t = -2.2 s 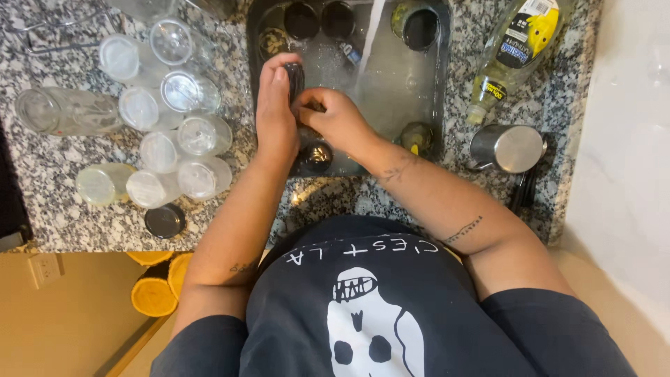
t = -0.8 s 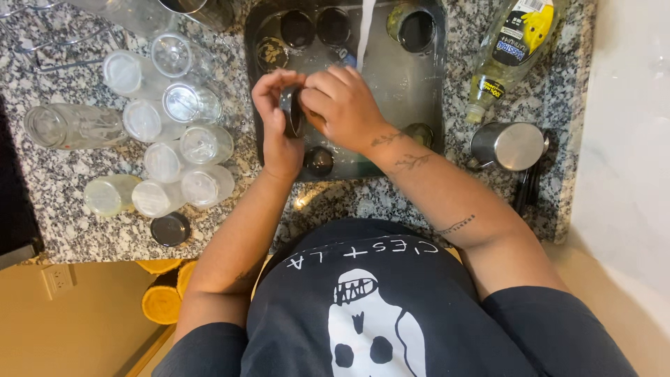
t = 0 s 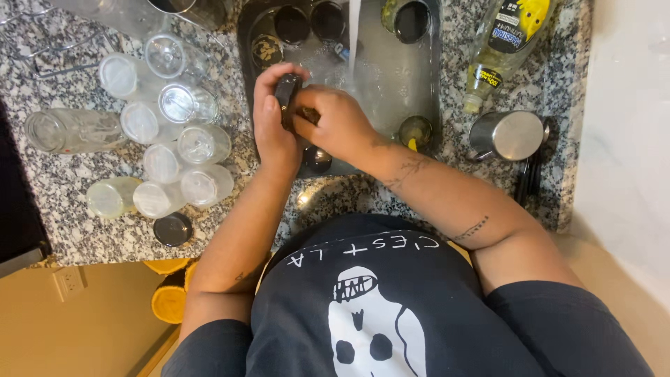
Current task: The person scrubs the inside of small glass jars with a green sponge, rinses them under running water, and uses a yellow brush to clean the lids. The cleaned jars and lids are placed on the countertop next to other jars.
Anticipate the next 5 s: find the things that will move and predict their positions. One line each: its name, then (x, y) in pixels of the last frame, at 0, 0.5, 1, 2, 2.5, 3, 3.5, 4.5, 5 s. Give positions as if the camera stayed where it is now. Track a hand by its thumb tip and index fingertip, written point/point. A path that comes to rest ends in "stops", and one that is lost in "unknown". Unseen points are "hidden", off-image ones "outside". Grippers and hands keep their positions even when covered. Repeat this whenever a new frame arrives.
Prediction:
black jar lid: (287, 99) (306, 84) (336, 81) (362, 64) (352, 80) (331, 90) (330, 98) (333, 79) (357, 69)
brown metal scouring pad: (307, 113) (340, 89) (366, 87) (401, 71) (373, 95) hidden hidden (388, 76) (407, 67)
left hand: (274, 98)/(291, 72) (282, 71)/(312, 61) (311, 63)/(337, 60) (341, 41)/(368, 37) (337, 61)/(368, 58) (310, 70)/(330, 70) (312, 79)/(331, 75) (304, 56)/(347, 53) (342, 44)/(368, 44)
right hand: (294, 118)/(298, 120) (322, 90)/(321, 91) (361, 61)/(355, 62) (385, 86)/(395, 57) (357, 90)/(359, 91) (343, 103)/(350, 113) (335, 98)/(335, 101) (385, 65)/(389, 62) (399, 54)/(400, 56)

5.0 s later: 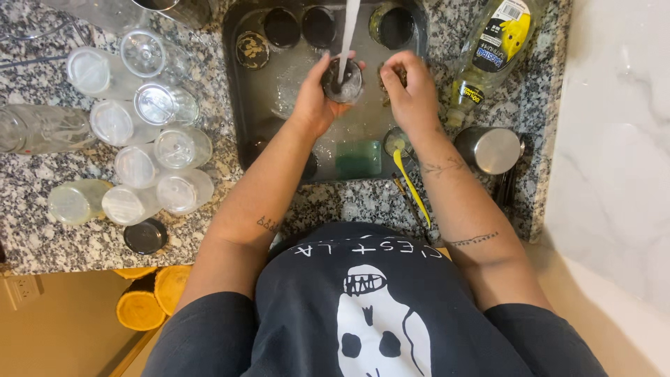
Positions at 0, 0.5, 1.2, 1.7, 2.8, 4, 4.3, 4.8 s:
black jar lid: (342, 80) (329, 87) (310, 98) (299, 131) (265, 189) (179, 229) stops
dark brown-black jar lid: (309, 165) (309, 165) (309, 165) (309, 165) (309, 165) (309, 165) (309, 165) (317, 152)
brown metal scouring pad: (392, 82) (373, 22) (378, 63) (357, 135) (314, 179) (314, 161) (326, 165) (357, 170)
left hand: (328, 54)/(354, 56) (313, 72)/(341, 63) (328, 113)/(298, 70) (315, 157)/(289, 110) (274, 215)/(247, 191) (222, 245)/(220, 231) (264, 205)/(271, 196) (314, 164)/(320, 146)
right hand: (385, 69)/(385, 70) outside (375, 45)/(372, 51) (353, 121)/(351, 116) (313, 180)/(311, 168) (302, 164)/(314, 144) (316, 164)/(326, 149) (355, 165)/(354, 158)

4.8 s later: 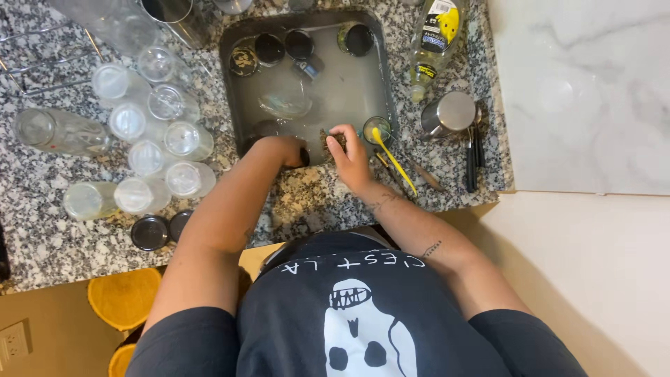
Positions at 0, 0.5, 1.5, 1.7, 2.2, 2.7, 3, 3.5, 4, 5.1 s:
dark brown-black jar lid: (301, 156) (277, 109) (260, 119) (270, 123) (295, 131) (289, 128) (285, 126) (278, 123) (271, 119) (259, 118)
brown metal scouring pad: (334, 142) (326, 139) (316, 128) hidden hidden hidden hidden hidden hidden hidden
yellow brush: (394, 160) (394, 160) (394, 160) (389, 157) (376, 151) (378, 145) (316, 134) (292, 134) (282, 131) (274, 129)
left hand: (300, 165)/(305, 151) (288, 106)/(273, 101) (241, 103)/(263, 96) (256, 108)/(272, 103) (283, 114)/(299, 112) (272, 108)/(297, 105) (265, 108)/(289, 101) (258, 107)/(282, 101) (248, 110)/(267, 99) (230, 109)/(250, 98)
right hand: (332, 136)/(330, 134) (327, 126)/(324, 125) (320, 137)/(324, 130) (319, 127)/(314, 117) (382, 162)/(382, 162) (386, 157)/(381, 147) (337, 149)/(315, 135) (316, 152)/(291, 134) (307, 150)/(283, 131) (298, 146)/(276, 130)

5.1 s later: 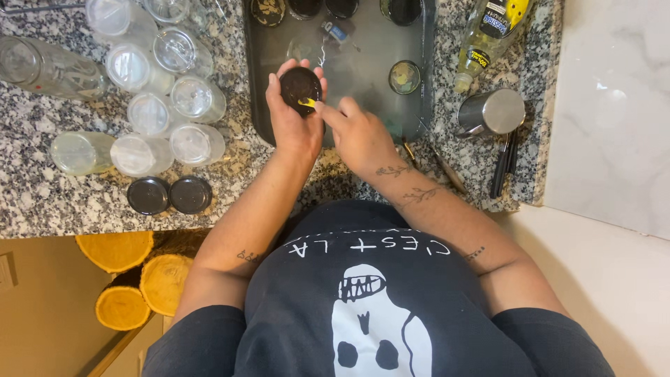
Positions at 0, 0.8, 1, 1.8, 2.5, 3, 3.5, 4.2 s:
yellow brush: (314, 105) (315, 108) (313, 100) (308, 101) (308, 115) (308, 117) (318, 88) (336, 89)
left hand: (271, 77)/(293, 65) (271, 76)/(294, 65) (278, 80)/(302, 70) (285, 82)/(307, 72) (273, 81)/(298, 72) (275, 82)/(299, 72) (278, 74)/(303, 65) (282, 60)/(306, 57)
right hand: (338, 127)/(317, 107) (337, 127)/(319, 113) (337, 122)/(317, 105) (326, 113)/(311, 106) (325, 124)/(308, 119) (329, 126)/(312, 122) (345, 110)/(326, 97) (348, 97)/(330, 84)

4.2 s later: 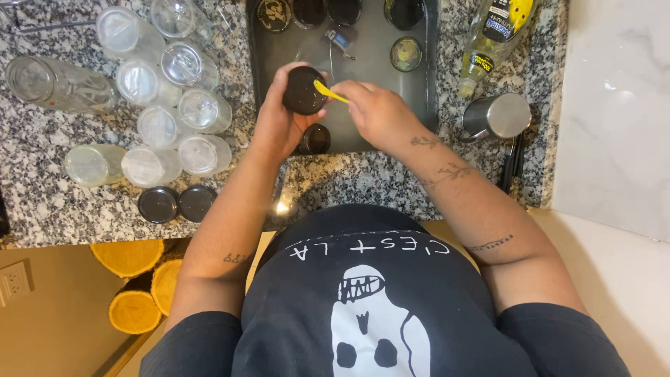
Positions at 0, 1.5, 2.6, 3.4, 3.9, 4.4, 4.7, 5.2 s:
dark brown-black jar lid: (304, 90) (312, 116) (333, 110) (312, 78) (309, 85) (314, 77) (326, 85) (325, 87)
brown metal scouring pad: hidden hidden hidden hidden hidden (339, 77) (337, 102) (336, 106)
yellow brush: (339, 96) (341, 113) (374, 118) (360, 160) stops
left hand: (284, 71)/(308, 67) (310, 85)/(325, 116) (339, 125)/(337, 100) (302, 63)/(330, 62) (321, 99)/(309, 58) (300, 66)/(321, 49) (315, 69)/(339, 63) (309, 69)/(335, 62)
right hand: (351, 105)/(333, 93) (333, 114)/(316, 116) (370, 123)/(357, 115) (380, 112)/(364, 109) (372, 109)/(378, 113) (332, 87)/(332, 65) (326, 107)/(321, 93) (324, 108)/(319, 98)

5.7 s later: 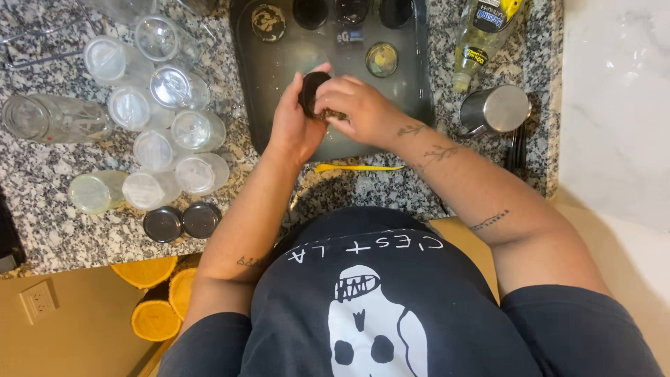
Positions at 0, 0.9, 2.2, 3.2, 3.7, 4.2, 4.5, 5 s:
dark brown-black jar lid: (314, 94) (317, 96) (308, 103) (301, 103) (313, 99) (313, 105) (297, 105) (275, 98)
brown metal scouring pad: (334, 114) (331, 75) (323, 101) (323, 102) (335, 99) (328, 108) (311, 130) (318, 104)
left hand: (298, 74)/(326, 68) (295, 72)/(330, 77) (287, 94)/(313, 72) (271, 83)/(308, 66) (310, 109)/(317, 70) (313, 109)/(321, 83) (275, 89)/(315, 76) (241, 90)/(269, 67)
right hand: (328, 119)/(318, 113) (322, 87)/(318, 76) (306, 96)/(311, 87) (317, 117)/(307, 113) (322, 97)/(322, 90) (321, 85)/(319, 87) (302, 124)/(295, 121) (311, 97)/(315, 98)

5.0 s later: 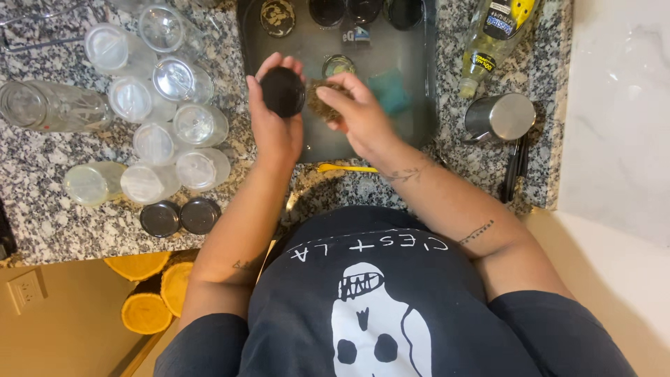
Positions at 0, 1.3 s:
dark brown-black jar lid: (283, 91) (321, 111)
brown metal scouring pad: (326, 99) (356, 121)
left hand: (249, 81)/(278, 59) (347, 135)/(325, 82)
right hand: (319, 92)/(323, 93) (337, 128)/(350, 125)

